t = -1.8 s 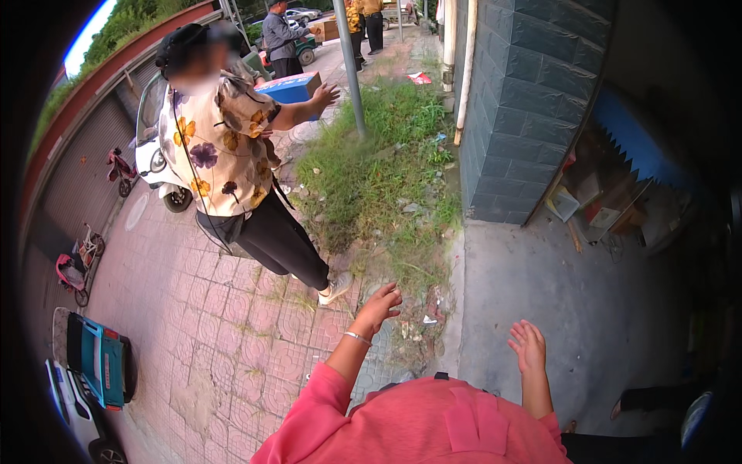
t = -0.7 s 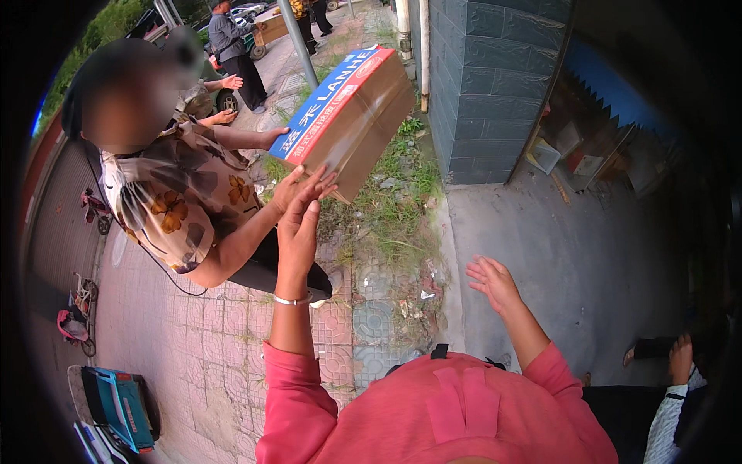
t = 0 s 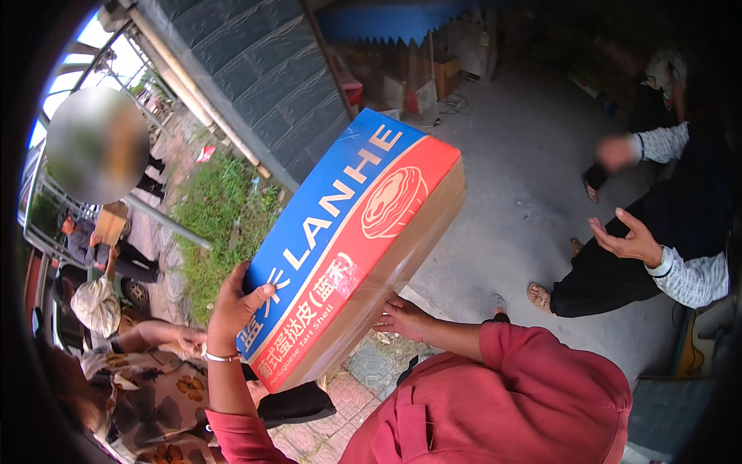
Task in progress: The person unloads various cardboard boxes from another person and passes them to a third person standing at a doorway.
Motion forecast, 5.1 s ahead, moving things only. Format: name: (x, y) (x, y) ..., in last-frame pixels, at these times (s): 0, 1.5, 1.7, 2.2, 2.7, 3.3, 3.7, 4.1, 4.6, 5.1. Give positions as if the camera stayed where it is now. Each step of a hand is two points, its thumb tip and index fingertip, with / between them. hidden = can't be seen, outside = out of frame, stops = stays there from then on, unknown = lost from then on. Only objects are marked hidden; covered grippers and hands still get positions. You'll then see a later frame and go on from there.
blue and red LANHE box: (348, 249) (668, 120) (668, 120) hidden hidden hidden hidden hidden hidden hidden
brown box with blue stripe and red logo: (110, 223) (110, 223) (110, 223) (110, 223) (110, 223) (282, 258) (382, 234) (548, 163) (579, 138) (618, 71)
left hand: (274, 288)/(263, 270) (297, 314)/(292, 307) (303, 291)/(290, 280) (289, 366)/(277, 360) (231, 364)/(219, 353) (219, 281)/(212, 268) (330, 230)/(311, 214) (522, 155)/(516, 121) (566, 138)/(575, 104) (394, 288)/(371, 262)
right hand: (386, 303)/(373, 297) (491, 267)/(482, 269) (459, 260)/(451, 263) (425, 273)/(416, 276) (381, 276)/(377, 281) (278, 348)/(268, 333) (339, 311)/(330, 301) (481, 213)/(477, 198) (541, 176)/(539, 167) (460, 245)/(455, 235)

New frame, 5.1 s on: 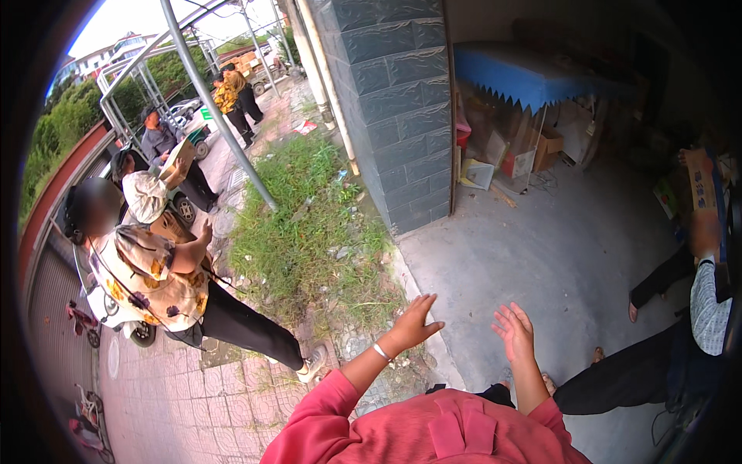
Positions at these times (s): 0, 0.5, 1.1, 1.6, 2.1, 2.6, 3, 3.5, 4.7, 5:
brown box with long barcode and red print: (180, 159) (180, 159) (180, 159) (180, 159) (326, 222) (425, 226) (641, 240) (678, 225) hidden hidden
left hand: (441, 325)/(434, 295) (362, 364)/(348, 350) (359, 339)/(344, 322) (324, 335)/(311, 320) (275, 261)/(261, 241) (369, 297)/(353, 240) (595, 262)/(604, 204) (640, 251)/(648, 213) (361, 347)/(353, 335) (359, 348)/(351, 336)
right hand: (512, 313)/(512, 304) (445, 314)/(442, 305) (468, 320)/(467, 311) (440, 308)/(438, 302) (372, 312)/(368, 311) (408, 307)/(395, 297) (575, 288)/(559, 274) (628, 275)/(621, 267) (461, 313)/(456, 309) (470, 314)/(464, 310)

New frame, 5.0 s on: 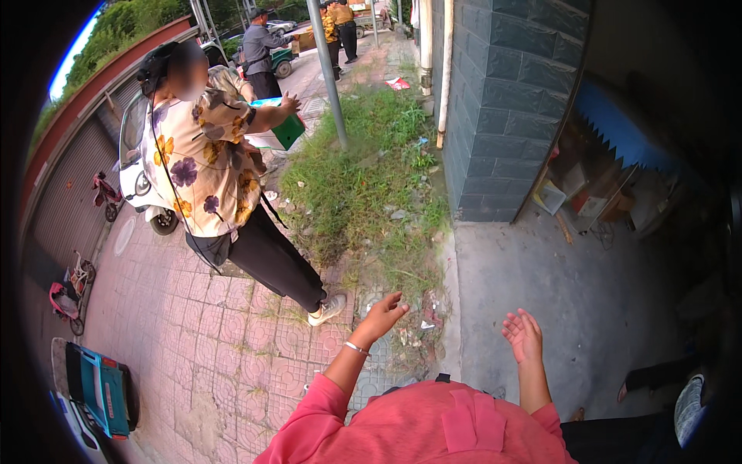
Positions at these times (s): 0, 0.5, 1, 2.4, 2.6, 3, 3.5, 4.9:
green fresh carrot box: (276, 125) (276, 125) (276, 125) (708, 287) (731, 268) hidden hidden hidden
flat brown box with small green logo: hidden hidden (333, 24) (333, 24) (333, 24) (333, 24) (333, 24) (440, 184)
left hand: (406, 307)/(400, 292) (396, 287)/(390, 272) (324, 113)/(312, 106) (686, 259)/(696, 224) (652, 276)/(660, 241) (385, 315)/(372, 302) (389, 311)/(378, 296) (423, 191)/(415, 159)
right hand: (525, 316)/(520, 310) (519, 302)/(513, 299) (464, 242)/(460, 242) (655, 328)/(648, 343) (628, 331)/(624, 335) (526, 316)/(527, 308) (485, 318)/(487, 307) (393, 235)/(388, 222)

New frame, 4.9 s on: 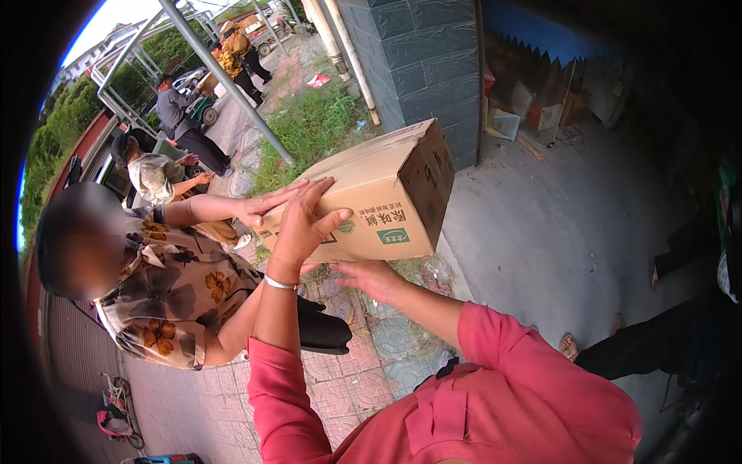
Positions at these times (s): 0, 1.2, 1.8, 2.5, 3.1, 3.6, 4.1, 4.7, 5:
flat brown box with small green logo: (365, 197) (696, 238) (687, 238) (703, 206) stops
small taped brown box with green label: hidden hidden hidden (195, 177) (195, 177) (195, 177) (395, 178) (713, 239) hidden
left hand: (351, 213)/(333, 180) (676, 290)/(696, 255) (679, 290)/(691, 258) (641, 279)/(660, 244) (388, 338)/(370, 325) (324, 219)/(294, 196) (404, 228)/(397, 191) (637, 243)/(652, 234) (667, 264)/(678, 258)
right hand: (347, 261)/(340, 246) (652, 265)/(644, 244) (653, 269)/(646, 247) (660, 252)/(652, 234) (550, 243)/(540, 237) (461, 210)/(445, 220) (427, 242)/(402, 229) (633, 260)/(621, 231) (658, 280)/(651, 256)

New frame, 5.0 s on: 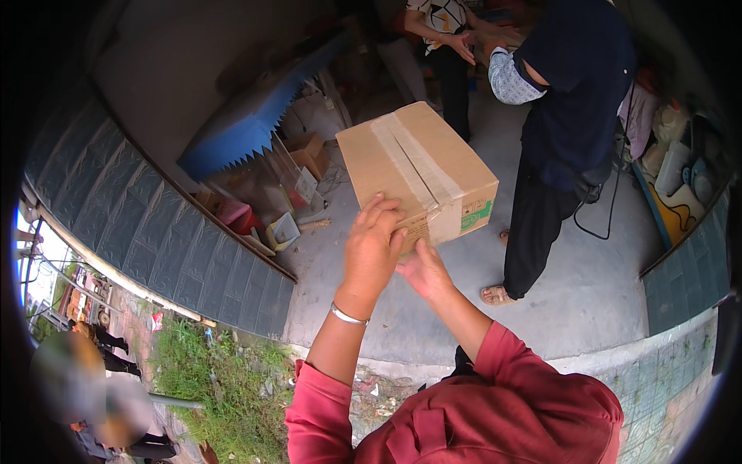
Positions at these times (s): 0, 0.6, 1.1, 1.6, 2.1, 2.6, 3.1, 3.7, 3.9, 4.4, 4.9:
small taped brown box with green label: (417, 174) (422, 154) (430, 143) (462, 38) stops
large brown Wintop box: (102, 428) (102, 428) (102, 428) (102, 428) (102, 428) (218, 426) (198, 424) (329, 206) (373, 172) (390, 162) (381, 158)
left hand: (399, 232)/(398, 218) (407, 218)/(404, 206) (418, 211)/(418, 199) (382, 264)/(366, 235) (284, 443)/(261, 440) (183, 458)/(173, 461) (220, 404)/(200, 396) (335, 275)/(314, 251) (369, 242)/(354, 216) (384, 226)/(373, 200) (399, 209)/(392, 184)
right hand: (422, 237)/(404, 226) (428, 228)/(412, 217) (438, 222)/(424, 208) (400, 247)/(388, 240) (317, 345)/(319, 346) (279, 428)/(281, 431) (273, 411)/(265, 416) (376, 255)/(354, 254) (402, 229)/(382, 225) (419, 216)/(399, 212) (427, 201)/(408, 194)

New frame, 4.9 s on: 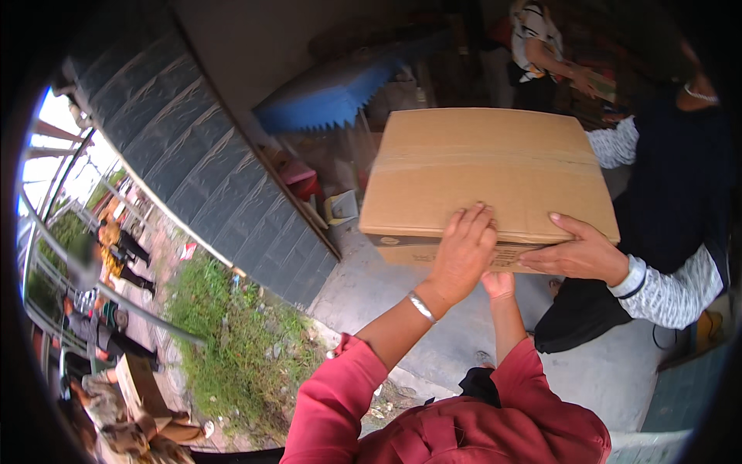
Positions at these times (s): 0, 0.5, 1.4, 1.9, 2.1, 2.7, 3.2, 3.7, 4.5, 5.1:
large brown Wintop box: (487, 186) (613, 107) (613, 107) (613, 107) (613, 107) (613, 107) (613, 107) hidden hidden hidden
brown box with red lettering and QR code: (141, 389) (141, 389) (170, 411) (287, 373) (474, 298) (525, 237) (516, 229) (508, 191) (529, 129) hidden
brown box with green oval logo and red-white tape: hidden hidden hidden hidden hidden hidden hidden (143, 397) (143, 397) (217, 410)
left hand: (492, 251)/(495, 225) (441, 260)/(427, 221) (220, 430)/(215, 431) (285, 345)/(269, 310) (336, 295)/(327, 259) (375, 241)/(376, 225) (385, 227)/(386, 213) (414, 204)/(402, 186) (328, 420)/(328, 413) (213, 437)/(222, 443)
right hand: (512, 242)/(497, 227) (483, 213)/(467, 208) (309, 369)/(310, 343) (483, 303)/(478, 286) (533, 298)/(530, 283) (555, 291)/(552, 282) (556, 287)/(553, 282) (575, 274)/(567, 264) (413, 333)/(409, 327) (253, 378)/(262, 358)

